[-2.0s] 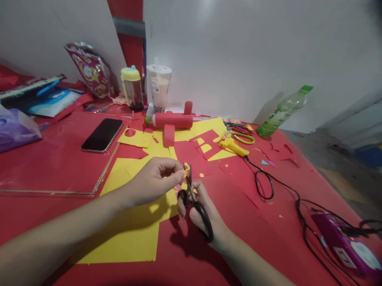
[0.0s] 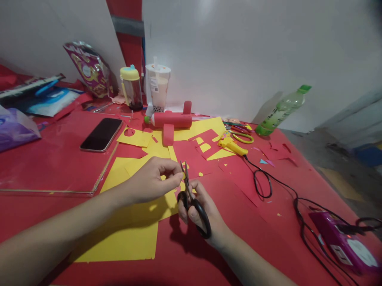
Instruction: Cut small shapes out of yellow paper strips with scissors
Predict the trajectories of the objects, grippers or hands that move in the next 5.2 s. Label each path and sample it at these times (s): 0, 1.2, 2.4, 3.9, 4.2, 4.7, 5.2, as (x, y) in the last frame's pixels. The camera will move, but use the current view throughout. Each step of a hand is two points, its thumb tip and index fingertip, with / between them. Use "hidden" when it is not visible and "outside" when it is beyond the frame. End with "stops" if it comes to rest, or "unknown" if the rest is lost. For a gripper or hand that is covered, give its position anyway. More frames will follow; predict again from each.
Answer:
black-handled scissors: (190, 195) (205, 181) hidden (210, 175) stops
tiny yellow paper cutout: (183, 175) (174, 177) hidden (197, 174) stops
left hand: (181, 176)/(172, 187) (172, 178)/(164, 185) (193, 171)/(187, 178) (196, 177)/(193, 183) (186, 187)/(184, 184) (185, 186)/(183, 189) (189, 186)/(182, 190)
right hand: (190, 208)/(190, 198) (192, 182)/(206, 182) unknown

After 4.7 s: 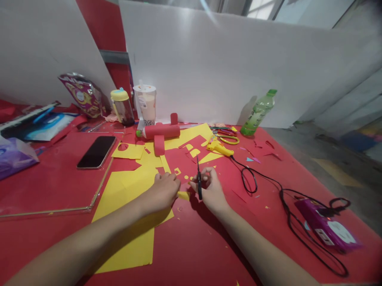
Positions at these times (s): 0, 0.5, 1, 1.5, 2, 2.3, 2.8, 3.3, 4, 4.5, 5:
black-handled scissors: (199, 178) (200, 178) (209, 175) (200, 181) (198, 181) (197, 182) (197, 182) (203, 181) (201, 182) (200, 182) (193, 191)
short yellow paper strip: (184, 195) (185, 191) (184, 175) (190, 177) (189, 178) (190, 179) (191, 181) (188, 175) (192, 177) (185, 171) (179, 163)
left hand: (177, 191)/(176, 194) (181, 191)/(175, 195) (181, 177)/(182, 189) (190, 186)/(189, 191) (187, 187)/(187, 189) (188, 190)/(187, 188) (185, 187)/(183, 189) (188, 183)/(185, 175) (187, 185)/(183, 190) (185, 178)/(180, 185) (179, 171)/(172, 178)
right hand: (191, 182)/(203, 177) (193, 182)/(204, 175) (197, 179)/(211, 174) (189, 185)/(204, 177) (192, 187)/(202, 177) (193, 187)/(201, 178) (192, 188)/(202, 179) (192, 183)/(206, 173) (190, 185)/(204, 174) (189, 185)/(200, 177) (185, 195)/(189, 187)

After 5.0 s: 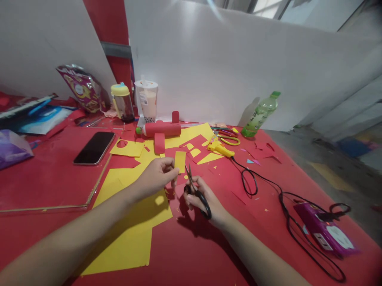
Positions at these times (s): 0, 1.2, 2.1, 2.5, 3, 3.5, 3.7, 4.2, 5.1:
black-handled scissors: (194, 191) (191, 199) (186, 204) (185, 206) (188, 199) (195, 191) (194, 191) (195, 191) (196, 188)
short yellow paper strip: (180, 162) (180, 170) (177, 181) (174, 187) (165, 194) (180, 196) (182, 197) (182, 195) (181, 181)
left hand: (180, 171)/(173, 177) (176, 180)/(166, 185) (167, 190)/(157, 194) (162, 195)/(153, 195) (162, 196)/(156, 196) (175, 196)/(169, 199) (177, 196)/(171, 201) (177, 194)/(173, 200) (180, 182)/(170, 187)
right hand: (186, 196)/(190, 187) (180, 209)/(189, 197) (178, 220)/(186, 202) (176, 222)/(186, 206) (180, 209)/(187, 197) (181, 198)/(191, 184) (181, 197)/(191, 184) (184, 196)/(192, 184) (186, 190)/(195, 181)

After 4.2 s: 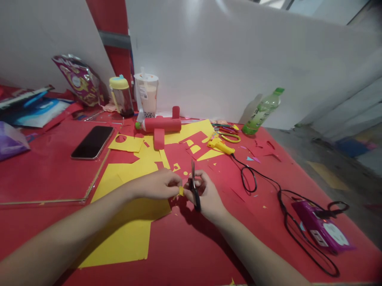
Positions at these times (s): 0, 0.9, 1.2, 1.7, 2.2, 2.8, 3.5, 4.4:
black-handled scissors: (194, 187) (196, 184) (191, 186) (182, 183) (182, 180) (183, 180) stops
short yellow paper strip: (181, 191) (181, 177) (178, 161) (175, 158) (176, 163) (178, 164) stops
left hand: (177, 189)/(172, 195) (179, 178)/(169, 183) (179, 162)/(170, 172) (174, 158)/(168, 168) (174, 161)/(168, 172) (176, 165)/(170, 175) (178, 166)/(172, 178) (182, 166)/(180, 178)
right hand: (183, 192)/(192, 180) (185, 186)/(194, 177) (180, 190)/(191, 180) (175, 191)/(182, 181) (182, 188)/(182, 181) (187, 190)/(184, 183) (190, 189)/(185, 186) (190, 187)/(186, 186)

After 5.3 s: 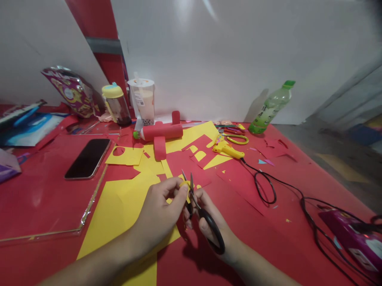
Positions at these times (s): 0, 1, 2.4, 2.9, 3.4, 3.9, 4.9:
left hand: (190, 186)/(188, 204) (188, 188)/(187, 206) (190, 187)/(187, 206) (190, 186)/(187, 205) (186, 186)/(175, 203) (188, 188)/(180, 206) (187, 188)/(178, 206)

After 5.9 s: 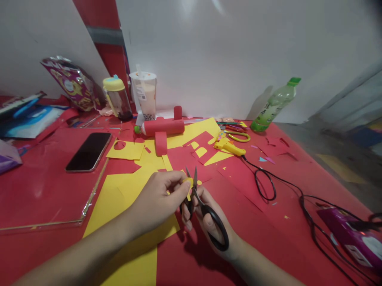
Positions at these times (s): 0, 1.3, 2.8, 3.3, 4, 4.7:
black-handled scissors: (198, 199) (196, 201) (196, 202) (209, 188) (199, 195) (192, 201)
short yellow paper strip: (189, 184) (187, 184) (181, 212) (191, 192) (180, 173) (184, 177)
left hand: (192, 183)/(186, 202) (185, 183)/(172, 196) (173, 213)/(167, 215) (191, 194)/(181, 204) (179, 174)/(171, 186) (186, 179)/(177, 193)
right hand: (208, 218)/(197, 209) (205, 222)/(199, 210) (180, 216)/(200, 201) (193, 196)/(209, 190) (190, 201)/(203, 195) (198, 218)/(191, 203)

